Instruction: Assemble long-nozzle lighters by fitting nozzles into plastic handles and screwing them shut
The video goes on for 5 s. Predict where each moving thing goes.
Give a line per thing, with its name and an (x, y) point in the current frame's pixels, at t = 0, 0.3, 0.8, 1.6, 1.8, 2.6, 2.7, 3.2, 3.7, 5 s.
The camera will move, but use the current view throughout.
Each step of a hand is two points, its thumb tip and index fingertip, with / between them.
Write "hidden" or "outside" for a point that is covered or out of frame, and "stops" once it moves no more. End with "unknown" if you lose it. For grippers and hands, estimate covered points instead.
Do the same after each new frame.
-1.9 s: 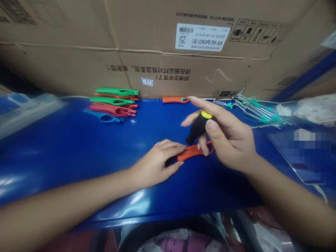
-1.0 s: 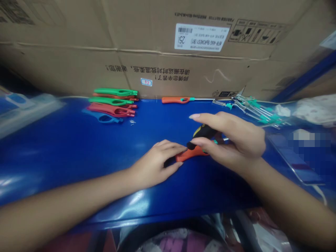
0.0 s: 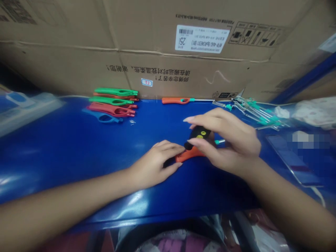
black and yellow screwdriver: (197, 136) (193, 138) (201, 136) (205, 132) (195, 136) (188, 150) (189, 153) (192, 142) (197, 136) (229, 121)
orange long-nozzle lighter: (194, 152) (195, 151) (194, 152) (196, 151) (193, 153) (182, 159) (182, 159) (194, 156) (196, 156) (181, 98)
left hand: (182, 162)/(189, 153) (182, 163)/(190, 153) (182, 164)/(189, 154) (183, 163)/(189, 153) (183, 164)/(188, 154) (183, 163)/(186, 159) (183, 162)/(185, 160) (184, 164)/(186, 157) (184, 164)/(188, 155) (169, 102)/(168, 97)
right hand: (195, 141)/(185, 122) (200, 137)/(186, 125) (194, 140)/(190, 125) (195, 132)/(192, 114) (202, 135)/(184, 117) (187, 156)/(177, 142) (185, 158)/(177, 143) (190, 146)/(181, 131) (192, 140)/(183, 120) (228, 129)/(221, 121)

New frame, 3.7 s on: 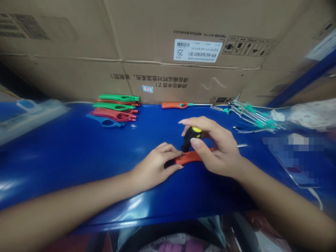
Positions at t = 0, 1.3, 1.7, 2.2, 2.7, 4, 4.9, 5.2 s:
black and yellow screwdriver: (191, 138) (225, 124) (230, 125) (228, 126) hidden (233, 131) stops
orange long-nozzle lighter: (193, 157) (180, 104) stops
red handle shell half: (114, 114) (114, 114) (114, 114) (114, 114) (114, 114) (119, 117) (161, 146) (176, 149)
red handle shell half: hidden hidden hidden hidden hidden (121, 114) (153, 139) (172, 153)
left hand: (183, 166)/(186, 158) (168, 107)/(168, 102) (167, 104)/(168, 104) (174, 108)/(174, 102) (177, 107)/(176, 99) (126, 120)/(126, 119) (177, 161)/(174, 162) (172, 157)/(174, 140)
right hand: (190, 142)/(181, 125) (225, 132)/(219, 125) (230, 134)/(225, 126) (223, 129)/(221, 123) (219, 131)/(216, 125) (195, 143)/(188, 143) (184, 160)/(180, 158) (188, 161)/(192, 159)

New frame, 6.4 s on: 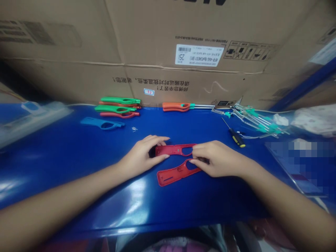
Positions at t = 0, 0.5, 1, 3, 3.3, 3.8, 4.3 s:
red handle shell half: (178, 173) (177, 168) (177, 164) (182, 163) (182, 162) (168, 161) (171, 158)
red handle shell half: (176, 150) (178, 150) (177, 148) (169, 145) stops
metal nozzle with teal collar and wires: hidden hidden hidden hidden (252, 118) (208, 126) (195, 141)
left hand: (169, 156)/(171, 140) (162, 168)/(176, 156) (162, 159)/(176, 155) (171, 169)/(178, 160) (169, 168)/(175, 160) (160, 167)/(167, 157) (166, 168)/(172, 151)
right hand: (193, 161)/(202, 165) (192, 161)/(189, 155) (192, 159)/(190, 157) (242, 119)/(252, 123) (248, 119)/(253, 119) (208, 129)/(207, 128) (191, 143)/(192, 145)

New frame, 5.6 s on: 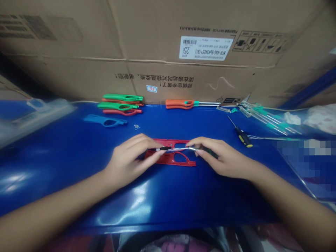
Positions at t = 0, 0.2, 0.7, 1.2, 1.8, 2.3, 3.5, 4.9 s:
metal nozzle with teal collar and wires: (195, 148) (196, 151) (196, 156) (195, 157) (194, 160) (198, 160) (199, 163) (191, 165)
left hand: (161, 154)/(163, 149) (163, 154)/(163, 152) (168, 159)/(169, 156) (167, 157)/(168, 155) (166, 158)/(172, 155) (168, 158)/(172, 156) (167, 168)/(172, 161) (172, 169)/(178, 160)
right hand: (198, 152)/(187, 148) (194, 157)/(189, 151) (191, 158)/(198, 161) (194, 158)/(189, 161) (197, 163)/(190, 168) (198, 164)/(191, 161) (197, 166)/(199, 167) (196, 168)/(189, 166)

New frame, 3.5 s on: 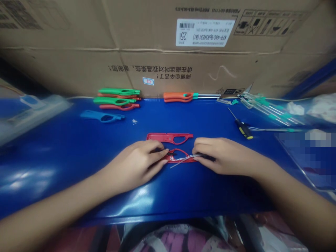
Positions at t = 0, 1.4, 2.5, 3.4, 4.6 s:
red handle shell half: (173, 157) (173, 158) (173, 151) (173, 151) (168, 152)
metal nozzle with teal collar and wires: (198, 155) (190, 158) (193, 151) (198, 147) (199, 147)
right hand: (196, 158)/(198, 160) (195, 161)/(188, 160) (196, 154)/(193, 156) (191, 149)/(192, 152) (181, 157)/(179, 158)

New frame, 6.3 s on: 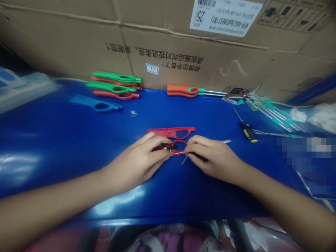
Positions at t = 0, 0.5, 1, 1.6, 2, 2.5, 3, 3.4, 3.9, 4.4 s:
metal nozzle with teal collar and wires: (202, 147) (201, 146) (201, 145) (202, 146) (189, 151) (208, 151) stops
small teal trigger piece: (240, 102) (240, 102) (240, 102) (240, 102) (240, 102) (240, 102) (241, 101) (217, 109) (203, 125) (203, 133)
right hand: (189, 154)/(185, 156) (190, 154)/(185, 155) (190, 154)/(186, 156) (191, 155)/(187, 152) (192, 154)/(187, 154) (207, 132)/(201, 128) (232, 102)/(235, 96) (216, 108)/(214, 106) (204, 126)/(207, 123) (202, 132)/(205, 132)

